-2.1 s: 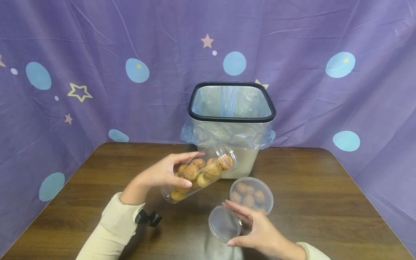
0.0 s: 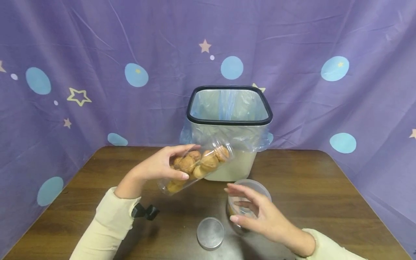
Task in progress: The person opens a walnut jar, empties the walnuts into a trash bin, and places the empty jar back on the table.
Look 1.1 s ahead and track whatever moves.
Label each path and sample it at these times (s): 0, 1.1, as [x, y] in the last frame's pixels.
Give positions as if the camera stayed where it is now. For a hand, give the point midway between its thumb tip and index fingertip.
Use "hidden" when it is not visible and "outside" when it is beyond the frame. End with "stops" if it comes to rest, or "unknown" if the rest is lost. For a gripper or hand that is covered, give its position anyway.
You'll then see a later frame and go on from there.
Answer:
tall clear plastic jar: [196, 166] [195, 142]
left hand: [190, 161] [189, 138]
right hand: [225, 201] [266, 103]

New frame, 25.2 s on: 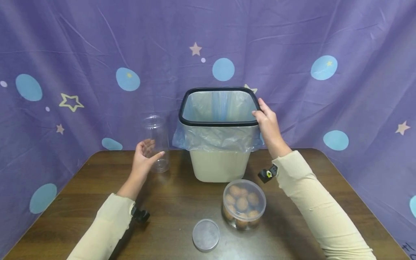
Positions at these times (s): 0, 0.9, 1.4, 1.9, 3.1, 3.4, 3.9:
tall clear plastic jar: [157, 143] [159, 154] stops
left hand: [152, 147] [154, 157] [155, 158] [148, 153] [143, 158] [148, 162] [175, 176]
right hand: [252, 104] [251, 104] [252, 104] [252, 104] [259, 139] [261, 160] [256, 180]

